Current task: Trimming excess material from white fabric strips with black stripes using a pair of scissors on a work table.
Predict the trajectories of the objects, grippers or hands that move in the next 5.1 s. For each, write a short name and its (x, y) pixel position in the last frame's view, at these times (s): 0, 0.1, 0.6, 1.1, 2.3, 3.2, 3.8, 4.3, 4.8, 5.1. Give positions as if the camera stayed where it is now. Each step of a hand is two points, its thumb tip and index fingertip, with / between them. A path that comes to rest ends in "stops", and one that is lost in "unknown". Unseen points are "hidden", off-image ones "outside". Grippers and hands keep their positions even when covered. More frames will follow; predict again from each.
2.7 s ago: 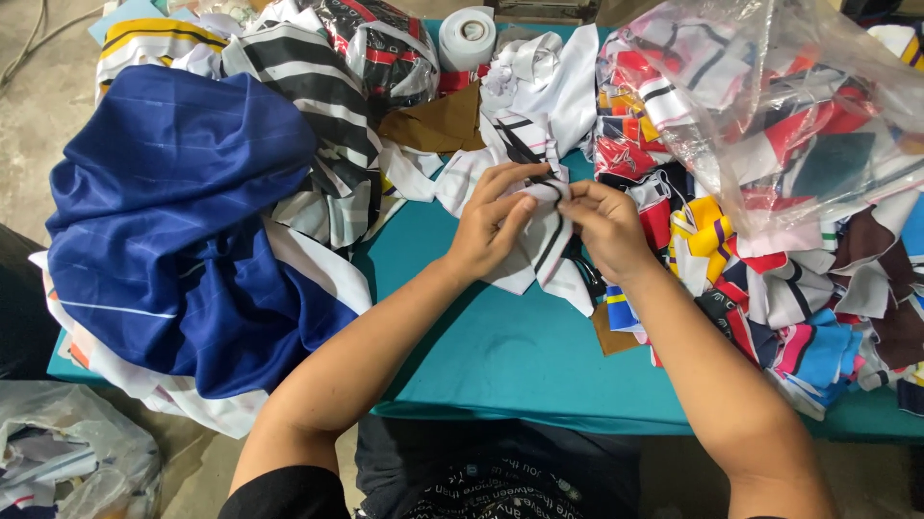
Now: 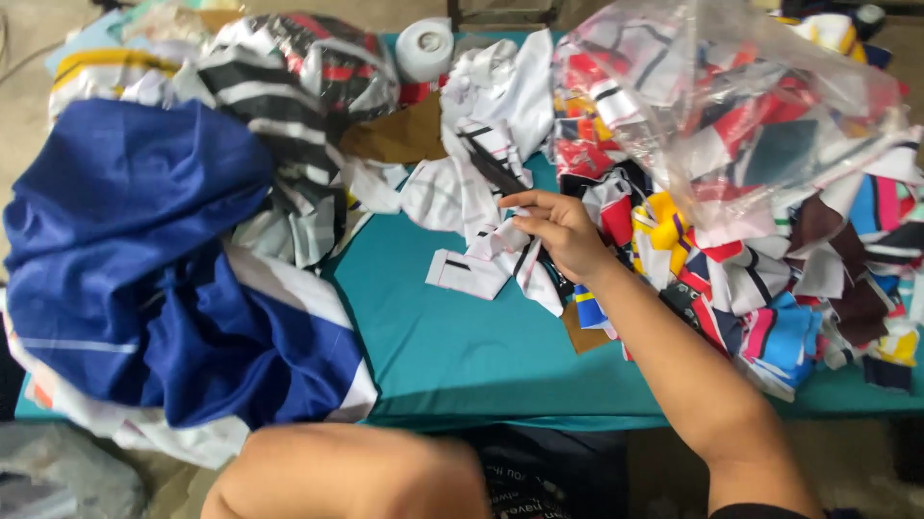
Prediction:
white fabric strip with black stripe: (508, 257) (507, 245) (526, 239) (524, 209) (514, 227) (486, 200) (505, 192) (516, 249) (516, 253) (513, 263)
right hand: (516, 221)/(503, 201) (515, 219)/(500, 205) (534, 209)/(519, 196) (545, 195)/(549, 170) (510, 244)/(496, 227) (524, 215)/(505, 215) (548, 174)/(546, 198) (519, 212)/(518, 217) (514, 231)/(514, 227) (508, 240)/(510, 221)

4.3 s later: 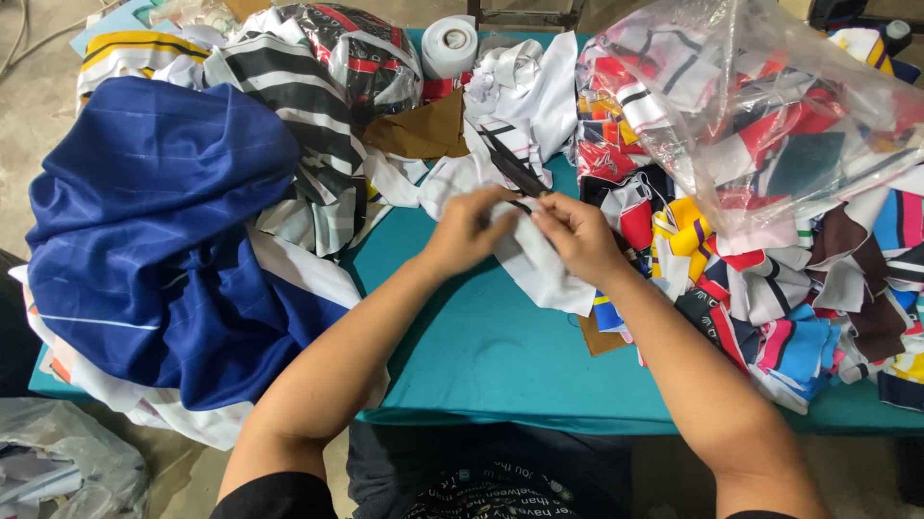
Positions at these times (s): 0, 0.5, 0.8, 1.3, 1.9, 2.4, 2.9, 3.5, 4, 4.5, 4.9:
white fabric strip with black stripe: (531, 252) (531, 257) (527, 266) (498, 216) (501, 212) (542, 218) (539, 224) (528, 226) (519, 231) stops
left hand: (516, 211)/(523, 195) (512, 212)/(518, 206) (512, 219)/(513, 219) (447, 165)/(445, 170) (450, 159)/(446, 156) (523, 233)/(525, 228) (529, 254)/(534, 248) (524, 226)/(542, 222) (525, 216)/(539, 203) stops
right hand: (535, 215)/(534, 221) (529, 235)/(529, 230) (523, 243)/(525, 224) (530, 226)/(533, 234) (549, 203)/(549, 197) (550, 204)/(547, 204) (546, 207)/(542, 209) (548, 202)/(543, 204) (541, 208)/(540, 209) stops

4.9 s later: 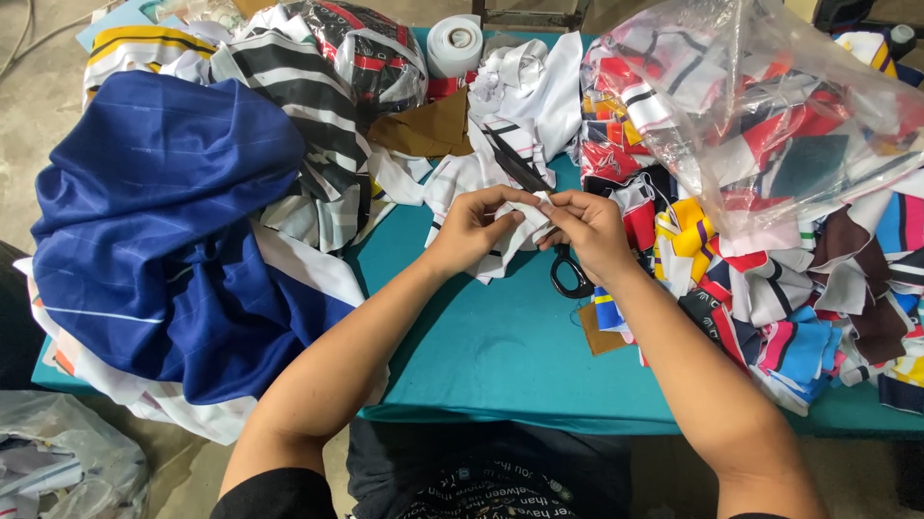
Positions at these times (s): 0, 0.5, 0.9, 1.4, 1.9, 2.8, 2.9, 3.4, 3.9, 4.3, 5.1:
white fabric strip with black stripe: (520, 231) (519, 229) (520, 229) (515, 233) (510, 240) (528, 214) (531, 211) (539, 266) (550, 285) (567, 294) (549, 295)
left hand: (522, 212)/(539, 196) (519, 209)/(536, 193) (519, 215)/(524, 191) (527, 221)/(508, 183) (531, 226)/(512, 187) (516, 214)/(512, 214) (508, 219)/(500, 222) (444, 273)/(431, 287) (457, 283)/(444, 287) (483, 299)/(482, 284) (457, 298)/(457, 305)
right hand: (544, 206)/(540, 207) (547, 208)/(543, 203) (545, 205)/(542, 203) (538, 214)/(536, 211) (527, 222)/(527, 220) (568, 192)/(568, 190) (580, 187)/(579, 184) (656, 240)/(653, 235) (673, 265)/(662, 259) (685, 275)/(679, 260) (667, 271)/(664, 265)

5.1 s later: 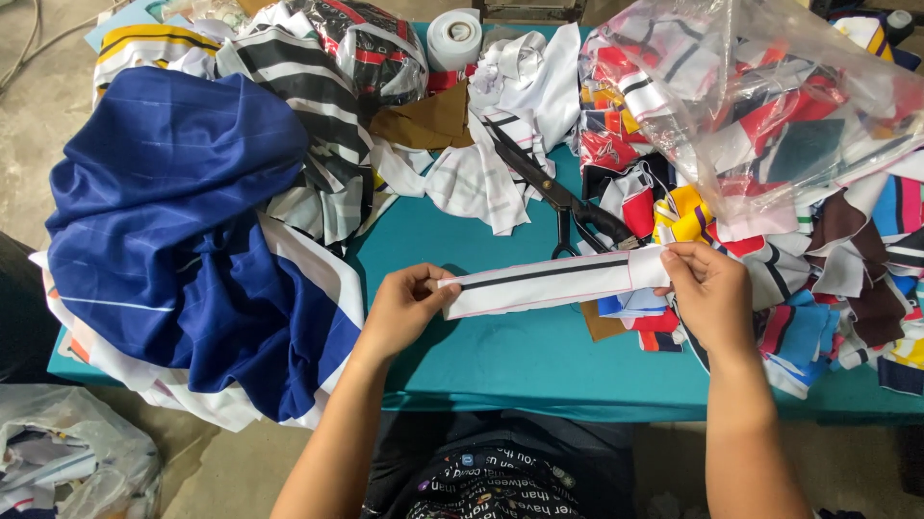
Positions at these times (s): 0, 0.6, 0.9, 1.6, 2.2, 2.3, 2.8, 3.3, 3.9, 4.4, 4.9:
white fabric strip with black stripe: (549, 281) (537, 270) (540, 273) (539, 275) (539, 271) (542, 270) (540, 275) (541, 278) (497, 299) (473, 315) (471, 304)
left hand: (458, 284)/(457, 291) (443, 285)/(440, 274) (446, 293)/(446, 293) (456, 298)/(443, 305) (445, 300)/(436, 294) (447, 298)/(440, 296) (447, 299)/(441, 289) (445, 307)/(444, 294) (465, 307)/(462, 291) (456, 302)/(463, 300) (459, 310)/(458, 294)
right hand: (665, 256)/(663, 251) (649, 231)/(641, 229) (645, 237)/(640, 230) (646, 237)/(638, 232) (644, 236)/(638, 233) (644, 236)/(638, 233) (645, 236)/(640, 232) (649, 235)/(646, 229) (520, 267)/(513, 265) (475, 297)/(466, 299) (476, 306)/(459, 295)

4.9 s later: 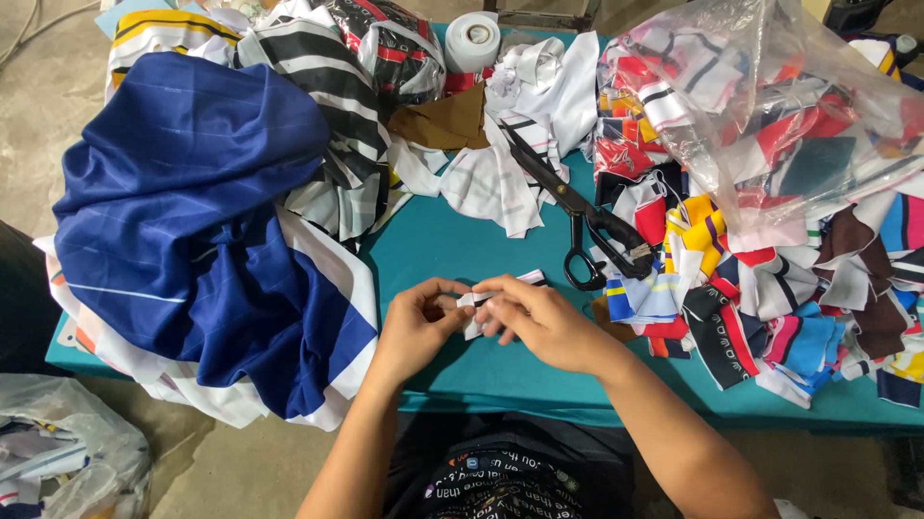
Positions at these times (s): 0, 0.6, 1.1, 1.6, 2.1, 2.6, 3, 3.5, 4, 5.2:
white fabric strip with black stripe: (485, 304) (543, 292) (527, 213) (505, 216) (505, 217) (511, 221) (513, 222) (513, 217) (514, 217) (524, 219)
left hand: (472, 310)/(471, 294) (532, 278)/(545, 276) (490, 193)/(508, 176) (483, 211)/(492, 205) (483, 211)/(489, 205) (491, 214)/(496, 208) (491, 217)/(496, 211) (490, 218)/(496, 210) (488, 223)/(495, 210) (504, 230)/(520, 228)
right hand: (493, 306)/(475, 295) (598, 228)/(591, 163) (533, 214)/(530, 211) (515, 217)/(514, 216) (524, 223)/(520, 217) (528, 229)/(523, 213) (533, 221)/(526, 215) (546, 209)/(532, 210) (547, 211)/(534, 208) (553, 193)/(548, 186)

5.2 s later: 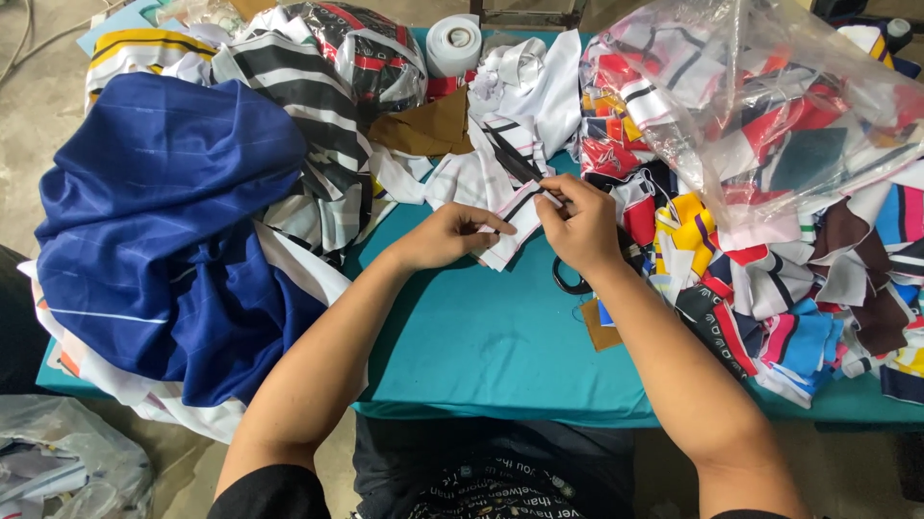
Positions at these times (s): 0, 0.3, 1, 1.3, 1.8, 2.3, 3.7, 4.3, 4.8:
white fabric strip with black stripe: (514, 225) (492, 237) (502, 242) (500, 233) (501, 236) (501, 227) (509, 231) (511, 234) (511, 245)
left hand: (494, 237)/(510, 234) (494, 205)/(501, 234) (496, 240)/(512, 232) (498, 230)/(510, 230) (492, 239)/(494, 227) (493, 232)/(498, 212) (497, 231)/(500, 227) (507, 243)/(507, 225) (507, 237)/(500, 240)
right hand: (542, 197)/(537, 191) (511, 221)/(504, 218) (518, 233)/(500, 223) (511, 236)/(503, 211) (512, 230)/(502, 214) (511, 229)/(508, 227) stops

